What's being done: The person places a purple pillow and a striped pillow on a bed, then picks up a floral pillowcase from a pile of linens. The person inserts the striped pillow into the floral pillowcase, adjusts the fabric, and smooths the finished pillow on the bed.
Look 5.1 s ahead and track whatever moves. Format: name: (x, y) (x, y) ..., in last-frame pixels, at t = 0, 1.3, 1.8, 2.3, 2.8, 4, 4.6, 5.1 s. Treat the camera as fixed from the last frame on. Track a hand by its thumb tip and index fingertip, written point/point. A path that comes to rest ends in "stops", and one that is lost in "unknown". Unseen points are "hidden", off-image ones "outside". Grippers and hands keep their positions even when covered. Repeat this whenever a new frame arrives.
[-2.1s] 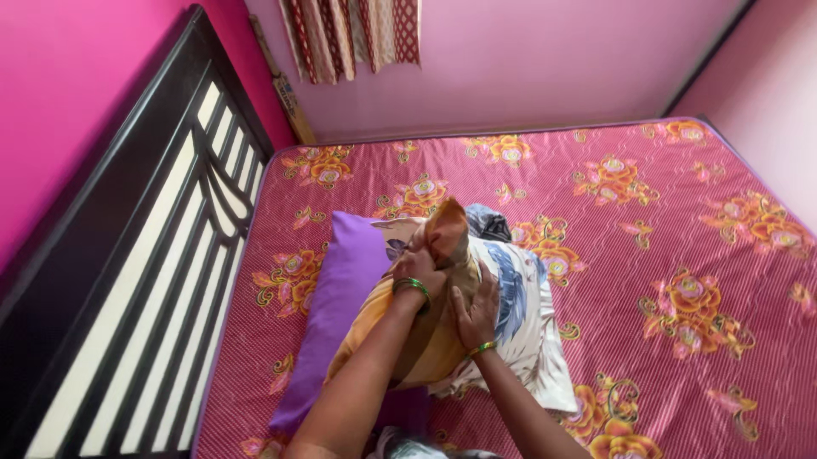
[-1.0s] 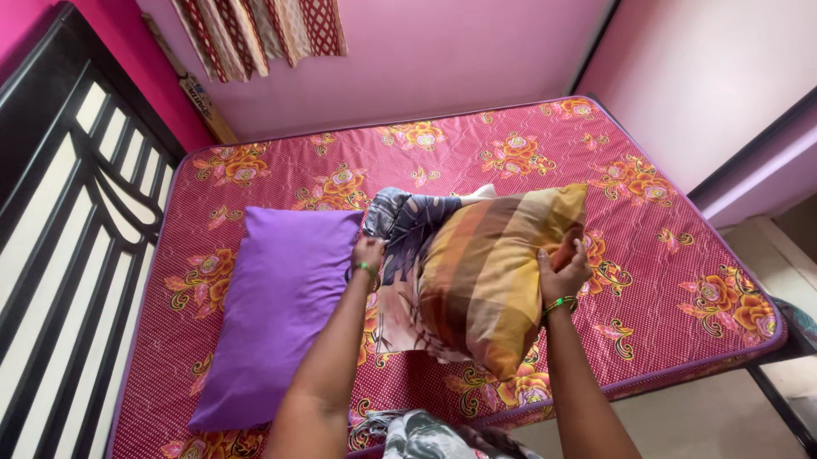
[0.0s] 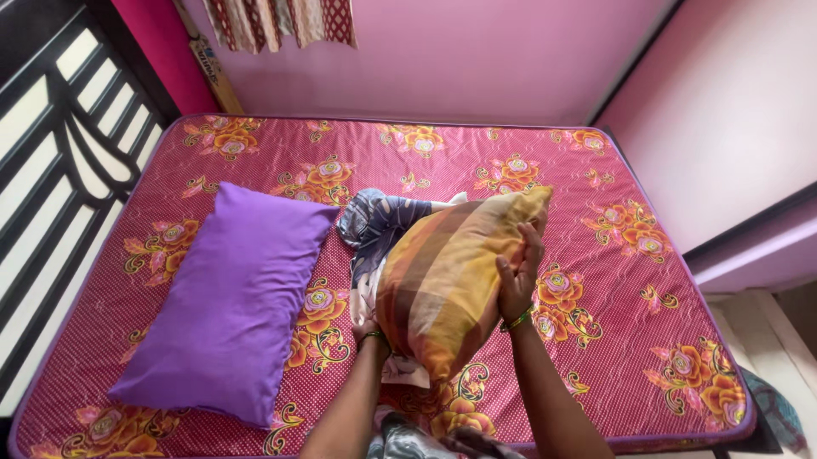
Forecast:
yellow and brown striped pillow: (457, 278) (529, 297) (430, 308) (417, 315) (471, 317) (454, 263) (431, 247) (431, 257)
white pillowcase with blue leaf print: (373, 280) (442, 366) (384, 367) (385, 367) (397, 364) (430, 350) (443, 352) (441, 345)
left hand: (381, 293)/(389, 294) (430, 187)/(425, 191) (345, 289)/(326, 307) (355, 307)/(360, 316) (393, 292)/(401, 303) (411, 323)/(413, 316) (479, 318)/(462, 273) (457, 287)/(450, 231)
right hand: (500, 264)/(524, 233) (513, 183)/(529, 212) (398, 215)/(417, 241) (385, 289)/(407, 246) (471, 259)/(484, 273) (480, 254)/(499, 230) (489, 281)/(512, 247) (505, 280)/(501, 292)

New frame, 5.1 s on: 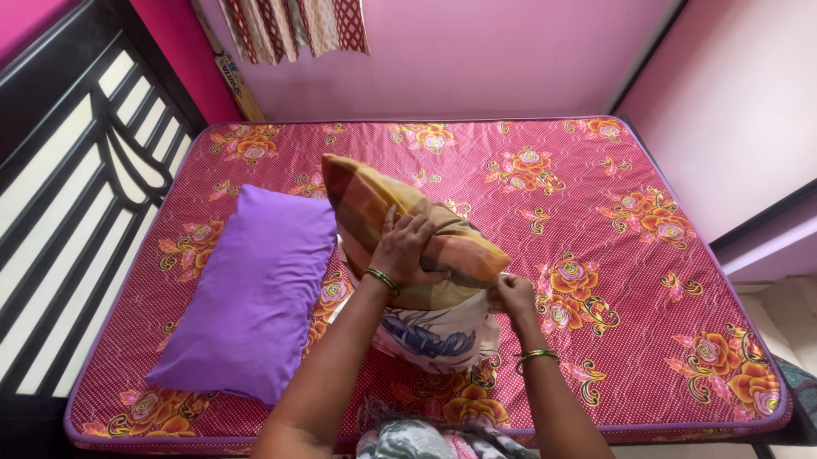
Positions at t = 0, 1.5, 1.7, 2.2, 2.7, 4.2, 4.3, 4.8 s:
yellow and brown striped pillow: (419, 249) (320, 272) (252, 268) (198, 290) (183, 295) (174, 286) (173, 287) (175, 295)
white pillowcase with blue leaf print: (431, 334) (435, 289) (371, 279) (309, 281) (308, 284) (304, 280) (304, 281) (290, 284)
left hand: (445, 277)/(436, 224) (310, 238)/(287, 229) (241, 231)/(218, 224) (193, 241)/(163, 239) (270, 249)/(232, 233) (224, 273)/(200, 274) (223, 274)/(203, 277) (217, 255)/(214, 265)
right hand: (499, 273)/(496, 284) (395, 186)/(389, 202) (328, 188)/(321, 200) (276, 298)/(290, 267) (320, 310)/(331, 303) (353, 295)/(363, 293) (355, 293)/(365, 292) (311, 272)/(324, 262)

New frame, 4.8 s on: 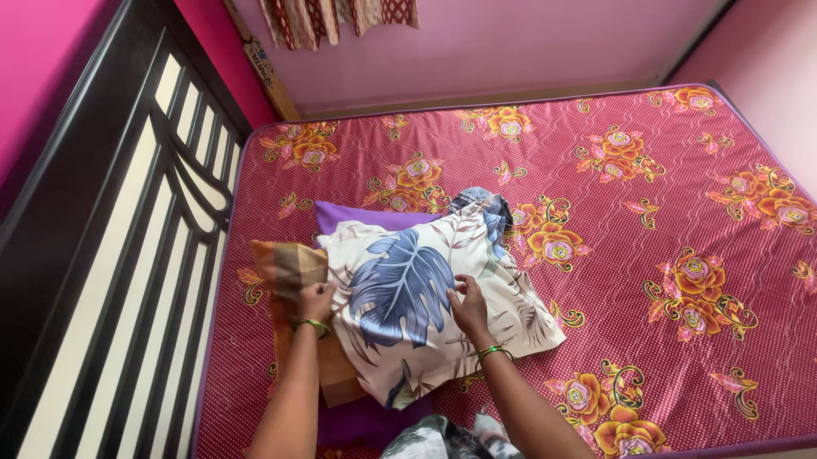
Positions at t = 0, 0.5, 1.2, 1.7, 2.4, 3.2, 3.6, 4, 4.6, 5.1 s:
yellow and brown striped pillow: (304, 325) (314, 333) (315, 354) (318, 346) (292, 324) (288, 312) (283, 309) (281, 305) (288, 298) (282, 302)
white pillowcase with blue leaf print: (424, 303) (423, 301) (420, 297) (423, 300) (413, 291) (415, 289) (415, 290) (415, 293) (416, 286) (413, 285)
left hand: (337, 278)/(332, 287) (340, 245)/(338, 252) (309, 275)/(320, 271) (333, 279)/(320, 276) (419, 307)/(389, 252) (407, 288)/(380, 241) (404, 287)/(377, 241) (404, 284)/(376, 239) stops
right hand: (448, 290)/(458, 277) (398, 322)/(408, 292) (408, 320)/(424, 309) (416, 319)/(425, 307) (443, 311)/(450, 298) (500, 272)/(514, 266) (497, 312)/(529, 318) (509, 331)/(504, 339) (487, 339)/(485, 347) (487, 307)/(497, 309)

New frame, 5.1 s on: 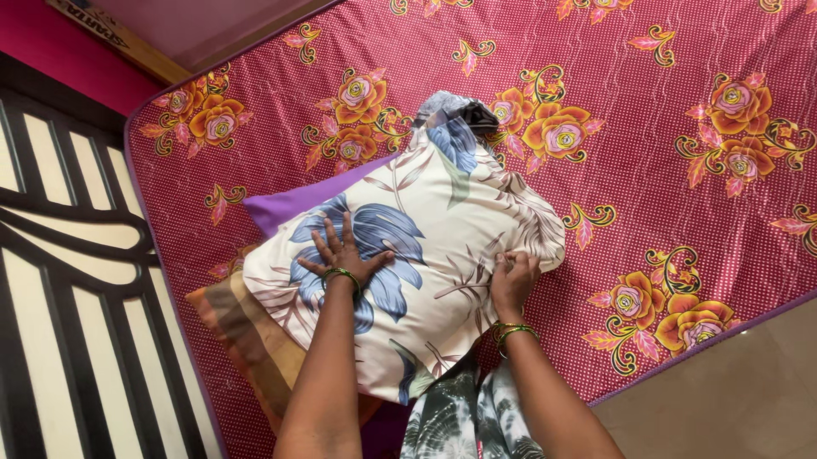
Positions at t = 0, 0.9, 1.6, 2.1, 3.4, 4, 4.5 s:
yellow and brown striped pillow: (262, 347) (256, 351) (261, 360) (257, 366) (261, 346) (270, 364) (284, 371)
white pillowcase with blue leaf print: (406, 261) (400, 268) (406, 269) (403, 276) (412, 269) (416, 283) (421, 282)
left hand: (396, 260)/(344, 216) (396, 266)/(345, 221) (394, 268)/(344, 222) (396, 269)/(344, 227) (406, 275)/(354, 240) (372, 262)/(317, 253) (297, 287)/(287, 298)
right hand: (498, 255)/(510, 254) (485, 287)/(490, 286) (449, 280)/(455, 279) (434, 303)/(440, 304) (404, 187)/(408, 177) (368, 217)/(377, 206) (370, 226)/(388, 212)

